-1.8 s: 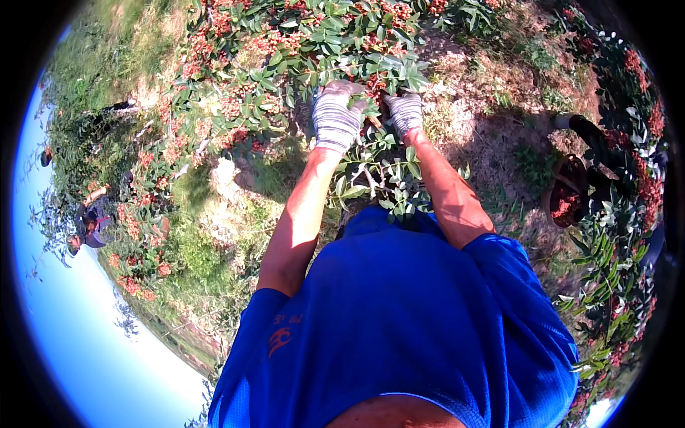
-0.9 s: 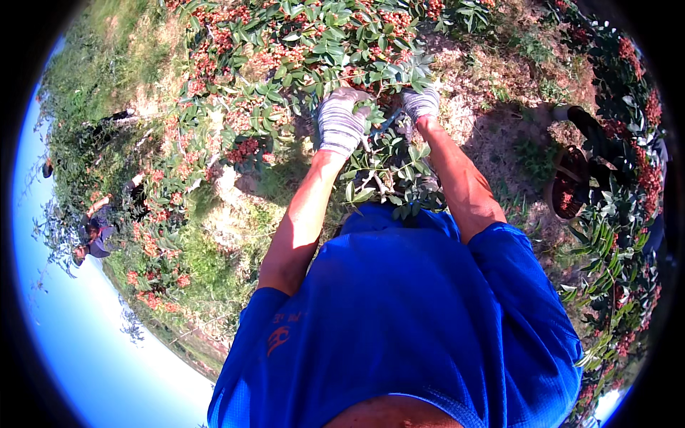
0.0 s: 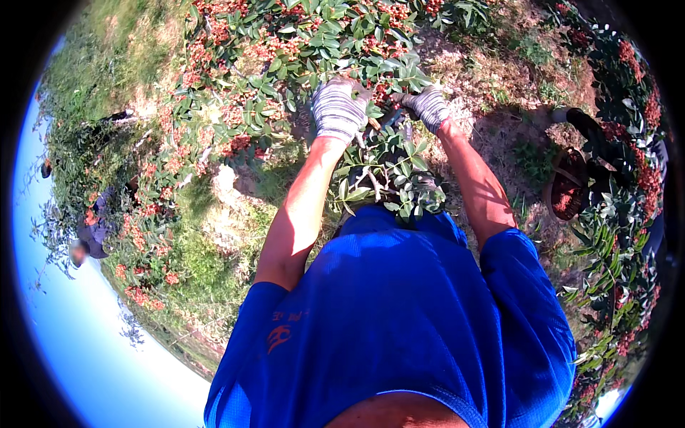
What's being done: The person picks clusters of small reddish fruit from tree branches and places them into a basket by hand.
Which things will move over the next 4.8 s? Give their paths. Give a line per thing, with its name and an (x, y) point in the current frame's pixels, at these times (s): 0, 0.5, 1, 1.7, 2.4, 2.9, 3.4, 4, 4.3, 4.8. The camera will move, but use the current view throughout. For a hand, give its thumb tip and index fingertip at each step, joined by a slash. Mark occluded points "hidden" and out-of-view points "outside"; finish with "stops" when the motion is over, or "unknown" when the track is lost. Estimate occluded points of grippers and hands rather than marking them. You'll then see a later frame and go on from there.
leafy fruit-bearing branch: (342, 64) (347, 59) (340, 56) (346, 43) (354, 48) (370, 43) (358, 48) (335, 49) stops
red fruit cluster: (385, 47) (385, 47) (395, 42) (395, 41) (451, 56) (443, 58) (436, 60) (410, 81) (419, 85) (412, 83)
small sprig of green leaves: hidden hidden hidden hidden (480, 47) (415, 60) (442, 36) (395, 65) (361, 57) (359, 74)
left hand: (368, 96)/(359, 92) (362, 94)/(351, 95) (360, 97)/(352, 82) (377, 76)/(377, 65) (374, 83)/(375, 77) (369, 89)/(369, 78) (363, 83)/(359, 77) (400, 69)/(389, 64) (364, 60)/(353, 62) (345, 70)/(352, 69)
right hand: (395, 98)/(402, 97) (428, 72)/(427, 74) (410, 56)/(416, 65) (409, 56)/(415, 65) (445, 65)/(447, 75) (373, 97)/(395, 74) (421, 69)/(425, 66) (411, 92)/(405, 80) (415, 93)/(420, 86) (413, 92)/(418, 81)

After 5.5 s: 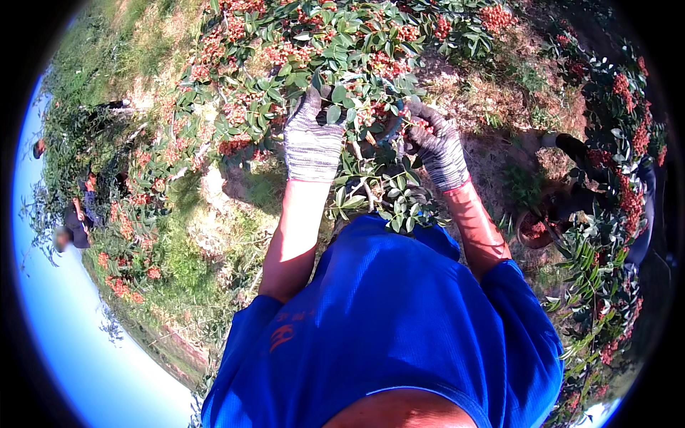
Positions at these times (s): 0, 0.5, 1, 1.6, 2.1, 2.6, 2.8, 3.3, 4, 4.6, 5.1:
long branch with red fruit clusters: hidden hidden hidden (208, 144) (208, 144) (208, 144) (208, 144) (208, 144) (216, 112) (224, 121) (223, 133)
red fruit cluster: (415, 120) (401, 125) (398, 135) (479, 122) hidden hidden hidden hidden hidden hidden hidden
small sprig of green leaves: (334, 101) (363, 115) (353, 123) (249, 139) (297, 272) hidden hidden hidden hidden hidden hidden
left hand: (304, 93)/(319, 90) (339, 108)/(354, 101) (331, 111)/(346, 106) (234, 145)/(239, 135) (300, 261)/(299, 261) (319, 275)/(314, 281) (301, 255)/(298, 264) (245, 217)/(245, 214) (212, 123)/(203, 108) (217, 135)/(217, 129) (218, 154)/(216, 150)
right hand: (413, 128)/(410, 109) (393, 133)/(388, 122) (406, 134)/(394, 133) (464, 115)/(463, 117) (405, 109)/(411, 100) (469, 141)/(469, 144) (483, 161)/(490, 170) (372, 196)/(376, 186) (225, 151)/(231, 119) (233, 139)/(233, 125) (233, 138)/(237, 122)

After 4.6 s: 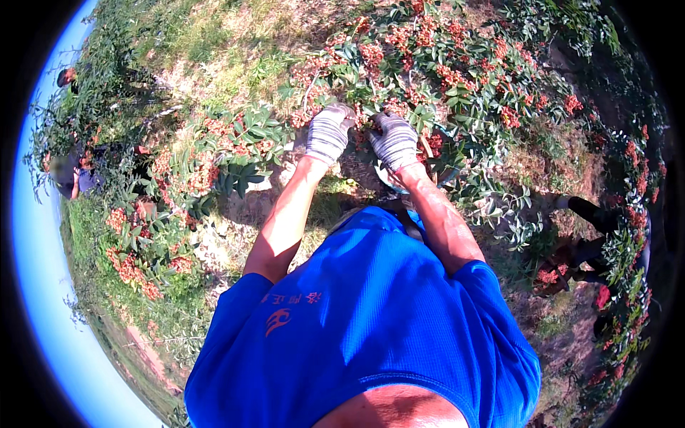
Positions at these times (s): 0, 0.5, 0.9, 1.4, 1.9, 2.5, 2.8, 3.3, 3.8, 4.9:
left hand: (351, 122)/(352, 115) (352, 140)/(350, 135) (356, 122)/(361, 103) (363, 116)/(361, 109) (348, 110)/(348, 110) (367, 128)/(371, 118) (362, 128)/(368, 123) (364, 127)/(366, 123) (363, 126)/(368, 120) (370, 124)/(372, 119)
right hand: (370, 132)/(374, 118) (371, 131)/(379, 118) (373, 134)/(379, 117) (374, 134)/(380, 120) (374, 133)/(381, 120) (374, 137)/(383, 117) (383, 126)/(385, 122) (380, 130)/(382, 121) stops

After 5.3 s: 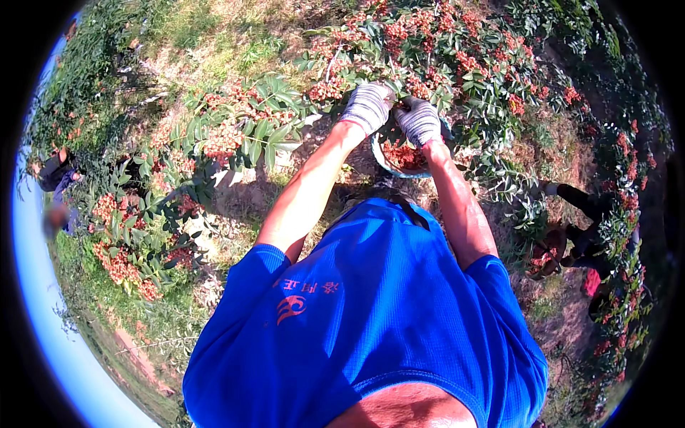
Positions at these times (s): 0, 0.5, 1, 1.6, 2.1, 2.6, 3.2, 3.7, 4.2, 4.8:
red fruit cluster: hidden hidden (415, 88) (408, 113) (388, 126) (373, 140) (373, 108) (380, 104) (375, 130) hidden
left hand: (388, 101)/(388, 100) (387, 97)/(387, 98) (386, 100)/(386, 100) (378, 100)/(389, 97) (384, 111)/(390, 111) (375, 117)/(377, 123) (394, 114)/(386, 92) (391, 104)/(389, 99) (389, 132)/(389, 131) (396, 138)/(400, 137)
right hand: (395, 108)/(402, 102) (393, 99)/(403, 99) (394, 106)/(401, 104) (416, 104)/(408, 99) (407, 125)/(404, 124) (412, 117)/(420, 106) (403, 106)/(403, 92) (400, 108)/(402, 97) (403, 98)/(405, 90) (450, 171)/(451, 165)

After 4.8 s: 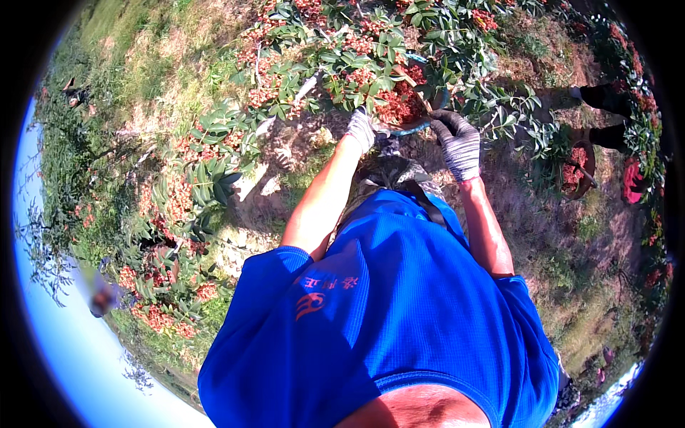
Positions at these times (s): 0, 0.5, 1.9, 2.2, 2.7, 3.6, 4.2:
long branch with red fruit clusters: (316, 78) (316, 78) (318, 75) (321, 75) (324, 80) (328, 79) (330, 77)
left hand: (372, 104)/(376, 99) (357, 115)/(358, 116) (351, 98)/(326, 84) (354, 86)/(337, 79) (350, 91)/(339, 84) (347, 94)/(344, 82) (352, 90)/(347, 78)
right hand: (434, 122)/(433, 114) (384, 113)/(382, 105) (337, 47)/(340, 57) (341, 47)/(343, 55) (367, 83)/(368, 77) (365, 93)/(374, 87) (369, 90)/(370, 85)

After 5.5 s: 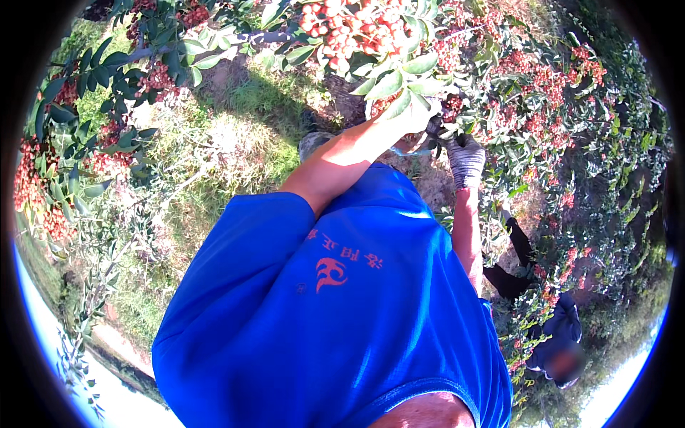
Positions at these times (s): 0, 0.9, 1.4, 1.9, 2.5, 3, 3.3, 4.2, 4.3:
long branch with red fruit clusters: (444, 112) (457, 117) (457, 114) (459, 113) (459, 116) (455, 116) (455, 119) stops
left hand: (428, 102)/(421, 101) (431, 106)/(428, 104) (406, 114)/(409, 106) (462, 105)/(460, 105) (456, 96)/(457, 94) (426, 98)/(428, 87) (430, 108)/(431, 104) (447, 114)/(452, 107) (446, 112)/(451, 105)
right hand: (446, 135)/(455, 137) (461, 133)/(460, 132) (460, 134)/(457, 134) (455, 132)/(452, 127) (459, 133)/(455, 131) (460, 137)/(456, 133) stops

